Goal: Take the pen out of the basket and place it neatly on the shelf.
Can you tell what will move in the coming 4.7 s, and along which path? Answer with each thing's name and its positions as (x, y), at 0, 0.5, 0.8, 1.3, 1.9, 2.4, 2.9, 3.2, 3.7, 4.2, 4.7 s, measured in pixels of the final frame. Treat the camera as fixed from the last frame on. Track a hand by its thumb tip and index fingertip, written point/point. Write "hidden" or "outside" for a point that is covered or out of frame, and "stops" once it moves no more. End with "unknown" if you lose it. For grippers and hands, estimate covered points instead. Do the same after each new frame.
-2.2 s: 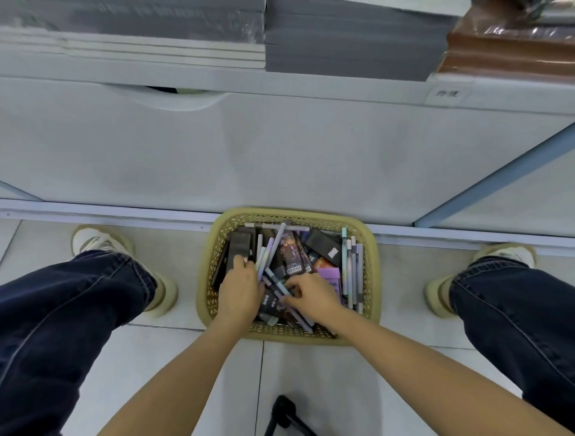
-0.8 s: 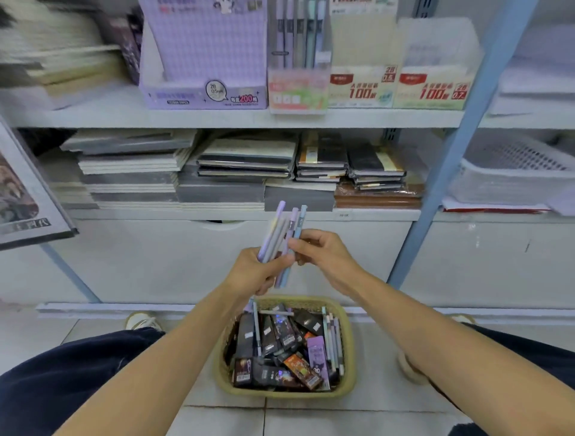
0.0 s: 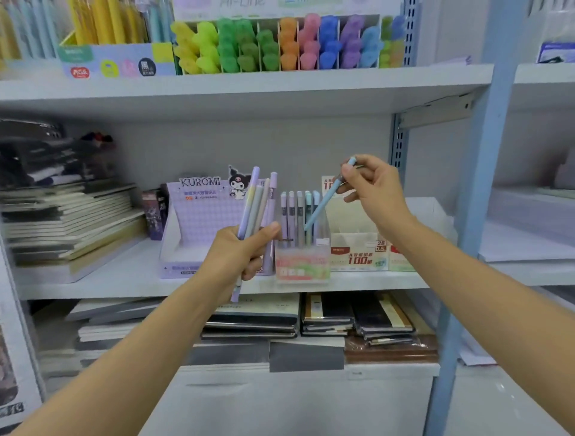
light blue pen: (329, 194) (314, 217) (314, 222) (313, 221) (311, 218) (311, 218) (311, 218) (311, 218) hidden hidden hidden
lilac pen: (270, 220) (277, 226) (281, 226) (305, 203) (321, 214) (317, 219) stops
pale pink pen: (264, 220) (268, 220) (270, 217) (277, 212) (273, 232) (278, 241) (308, 221) (289, 240) (290, 251) (311, 190) (291, 215)
purple and yellow gradient pen: (245, 220) (254, 228) (255, 226) (262, 221) (259, 229) (265, 232) (246, 228) (222, 219) (247, 225) (235, 220) (240, 227)
left hand: (276, 224)/(277, 238) (281, 234)/(285, 241) (286, 235)/(287, 244) (286, 217)/(288, 233) (274, 224)/(284, 236) (281, 229)/(291, 243) (273, 223)/(272, 233) (261, 214)/(264, 217) (286, 234)/(281, 239) (254, 218)/(257, 227) (255, 230)/(263, 239)
right hand: (345, 167)/(341, 167) (313, 193)/(313, 191) (308, 200)/(309, 196) (315, 177)/(308, 178) (321, 199)/(321, 198) (312, 186)/(310, 178) (337, 207)/(334, 214) (317, 258)/(315, 274) (298, 213)/(288, 210) (324, 154)/(322, 153) (295, 191)/(293, 189)

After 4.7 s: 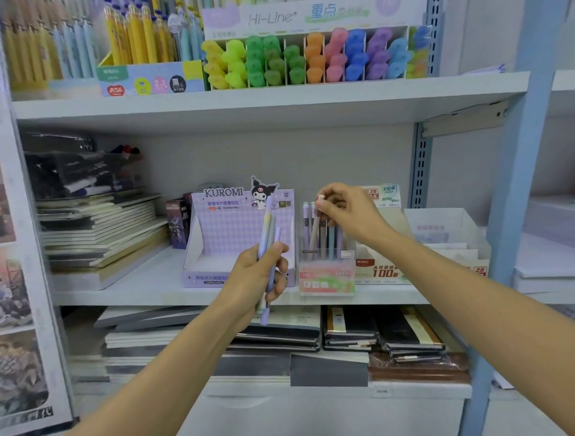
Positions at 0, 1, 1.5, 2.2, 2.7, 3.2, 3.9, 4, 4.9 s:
purple and yellow gradient pen: (265, 238) (299, 247) (295, 242) (336, 201) (323, 227) (315, 229) (320, 232) (320, 232) hidden
purple and yellow gradient pen: (271, 274) (292, 291) (279, 298) (282, 266) (280, 265) (287, 264) (323, 244) (306, 245) (337, 197)
teal and yellow gradient pen: hidden hidden hidden (281, 247) (276, 246) (282, 264) (260, 246) (259, 242) (281, 246)
grey pen: hidden hidden (262, 261) (274, 246) (269, 250) (274, 264) (250, 243) (247, 240) (273, 245)
left hand: (279, 241)/(287, 251) (312, 258)/(313, 270) (289, 236)/(277, 255) (287, 239)/(302, 240) (284, 239)/(298, 238) (290, 250)/(306, 254) (290, 243)/(292, 240) (289, 236)/(290, 231) (281, 234)/(297, 236)
right hand: (319, 202)/(316, 200) (313, 206)/(309, 205) (328, 264)/(327, 267) (353, 167)/(349, 171) (330, 204)/(325, 203) (315, 205)/(314, 198) (350, 246)/(340, 238) (343, 263)/(332, 257) (354, 166)/(348, 165)

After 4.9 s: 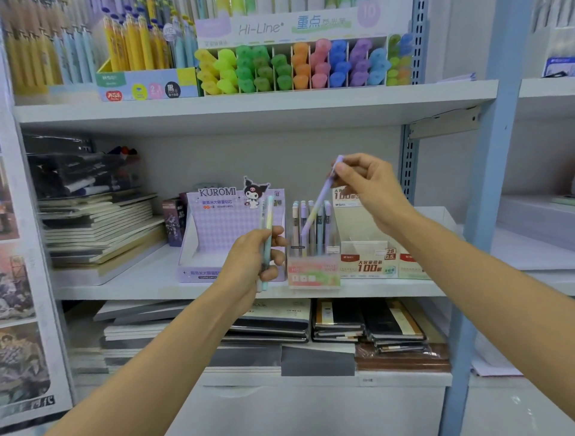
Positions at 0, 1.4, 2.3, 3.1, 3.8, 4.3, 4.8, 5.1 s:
purple and yellow gradient pen: (322, 196) (305, 226) stops
teal and yellow gradient pen: (268, 241) (301, 234) (306, 257) (333, 215) (321, 228) stops
grey pen: (262, 241) (275, 238) (271, 231) (284, 238) (289, 243) (303, 242) (295, 236) (304, 243)
left hand: (270, 231)/(284, 232) (283, 239)/(297, 245) (303, 235)/(297, 240) (286, 234)/(302, 229) (291, 242)/(306, 244) (303, 248)/(309, 245) (290, 235)/(297, 225) (300, 232)/(307, 226)
right hand: (337, 167)/(332, 166) (318, 208)/(319, 200) (308, 214)/(305, 213) (347, 187)/(340, 183) (327, 210)/(324, 204) (324, 212)/(320, 208) (333, 239)/(332, 243) (325, 247)/(324, 252)

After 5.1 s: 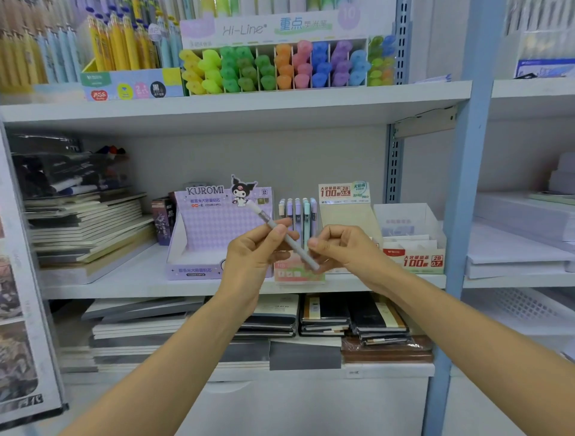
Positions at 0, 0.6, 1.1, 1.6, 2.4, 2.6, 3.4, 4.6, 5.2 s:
grey pen: (287, 239) (326, 194) (316, 221) (314, 225) hidden hidden hidden hidden hidden
left hand: (283, 228)/(290, 222) (291, 257)/(291, 228) (291, 269)/(290, 233) (287, 269)/(291, 232) outside outside outside outside outside
right hand: (308, 243)/(307, 248) (341, 166)/(338, 166) (318, 200)/(319, 200) (312, 204)/(314, 195) (309, 433)/outside outside outside outside outside

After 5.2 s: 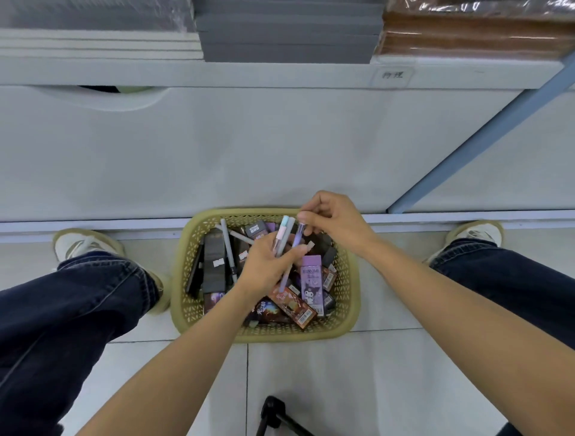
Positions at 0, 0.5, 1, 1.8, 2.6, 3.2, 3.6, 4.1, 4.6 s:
pale pink pen: (239, 236) (251, 239) (271, 218) (252, 177) hidden hidden hidden hidden hidden
grey pen: (229, 250) (229, 250) (229, 250) (247, 202) hidden hidden hidden hidden hidden
purple and yellow gradient pen: (292, 256) (213, 252) (223, 247) (222, 207) hidden hidden hidden hidden hidden
bunch of pastel pens: (279, 247) (198, 242) (210, 231) (160, 240) hidden hidden hidden hidden hidden
left hand: (306, 246)/(300, 250) (224, 234)/(216, 239) (228, 220)/(224, 240) (240, 165)/(239, 193) unknown
right hand: (298, 216)/(303, 216) (264, 251)/(271, 245) (294, 234)/(300, 232) (276, 225)/(276, 222) unknown

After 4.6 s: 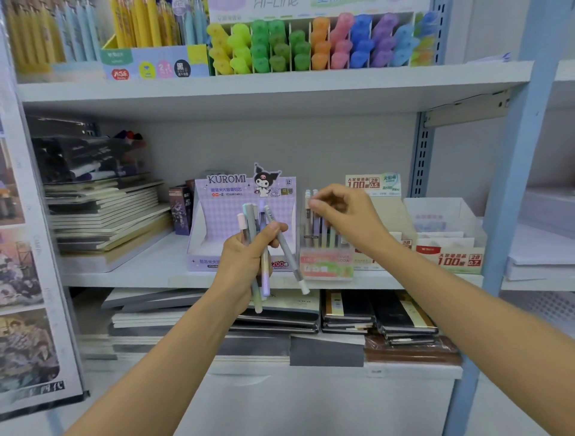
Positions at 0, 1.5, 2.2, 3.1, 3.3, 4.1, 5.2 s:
grey pen: (287, 252) (322, 220) hidden (319, 217) stops
purple and yellow gradient pen: (264, 250) (282, 255) (301, 259) (356, 192) (345, 206) (325, 219) (330, 219)
grey pen: hidden (271, 252) (277, 256) (295, 256) (290, 268) (304, 268) (360, 204)
bunch of pastel pens: (252, 256) (261, 265) (268, 268) (284, 270) (281, 272) (288, 275) (294, 270)
left hand: (276, 221)/(284, 234) (291, 242)/(296, 235) (305, 247)/(300, 249) (301, 245)/(312, 243) (297, 247)/(303, 248) (307, 244)/(324, 249) (306, 247)/(315, 248)
right hand: (311, 204)/(309, 202) (321, 194)/(324, 195) (311, 201)/(303, 195) (384, 164)/(381, 162) (362, 177)/(359, 177) (327, 199)/(324, 194) (381, 173)/(376, 173)

